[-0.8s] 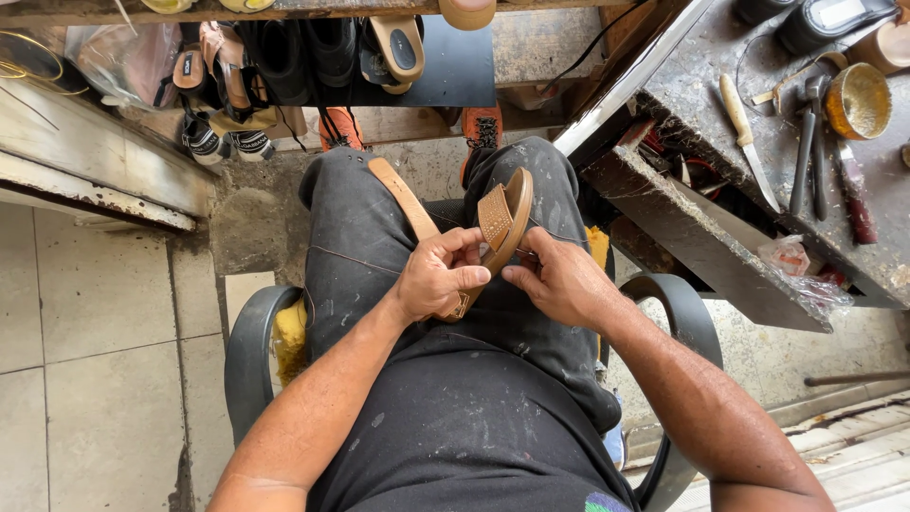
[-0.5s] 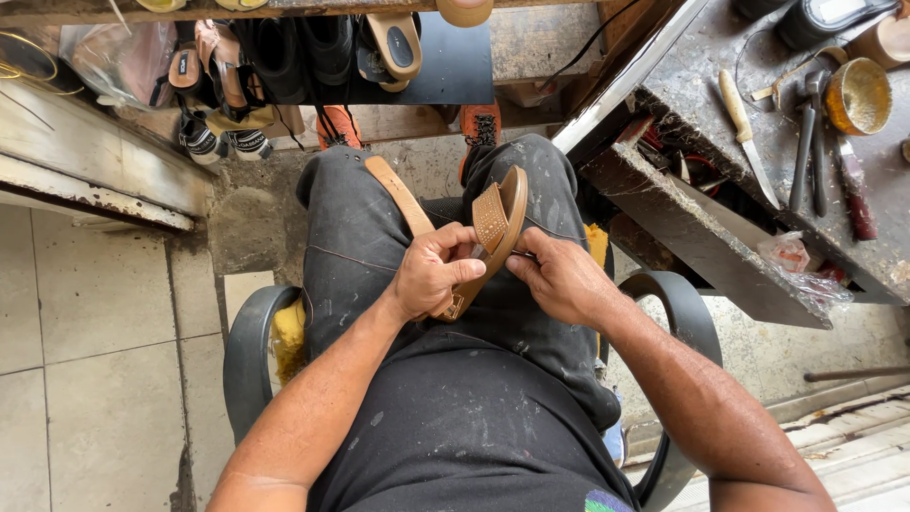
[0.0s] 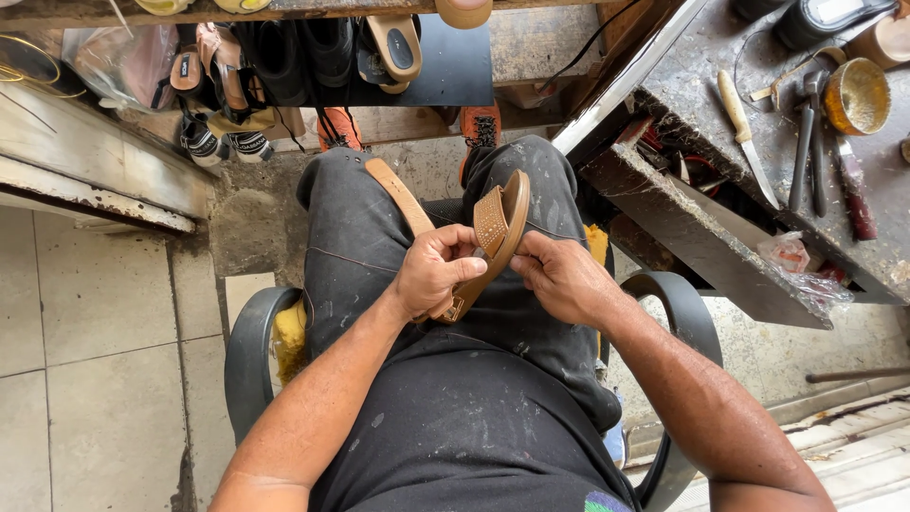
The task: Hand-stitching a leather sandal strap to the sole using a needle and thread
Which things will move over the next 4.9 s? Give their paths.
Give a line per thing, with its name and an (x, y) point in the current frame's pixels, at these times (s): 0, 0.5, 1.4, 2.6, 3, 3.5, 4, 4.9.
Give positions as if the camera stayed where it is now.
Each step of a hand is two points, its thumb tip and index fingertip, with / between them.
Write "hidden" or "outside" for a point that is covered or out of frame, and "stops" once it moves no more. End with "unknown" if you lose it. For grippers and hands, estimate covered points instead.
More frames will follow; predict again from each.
thin brown thread: (370, 266) (428, 249) (445, 242) (363, 257) stops
left hand: (503, 266)/(498, 245) (412, 258)/(410, 257) (393, 231)/(404, 234) (491, 273)/(490, 248) (494, 269)/(493, 242) (490, 264)/(491, 238) (491, 264)/(491, 238) (489, 271)/(486, 245)

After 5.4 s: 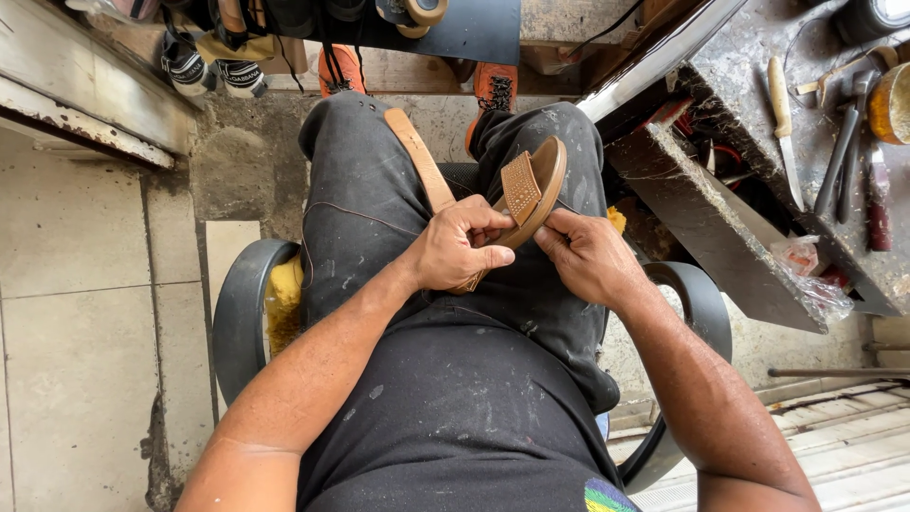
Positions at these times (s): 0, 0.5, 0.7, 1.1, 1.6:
left hand: (512, 257)/(513, 221) (511, 244)/(500, 224) stops

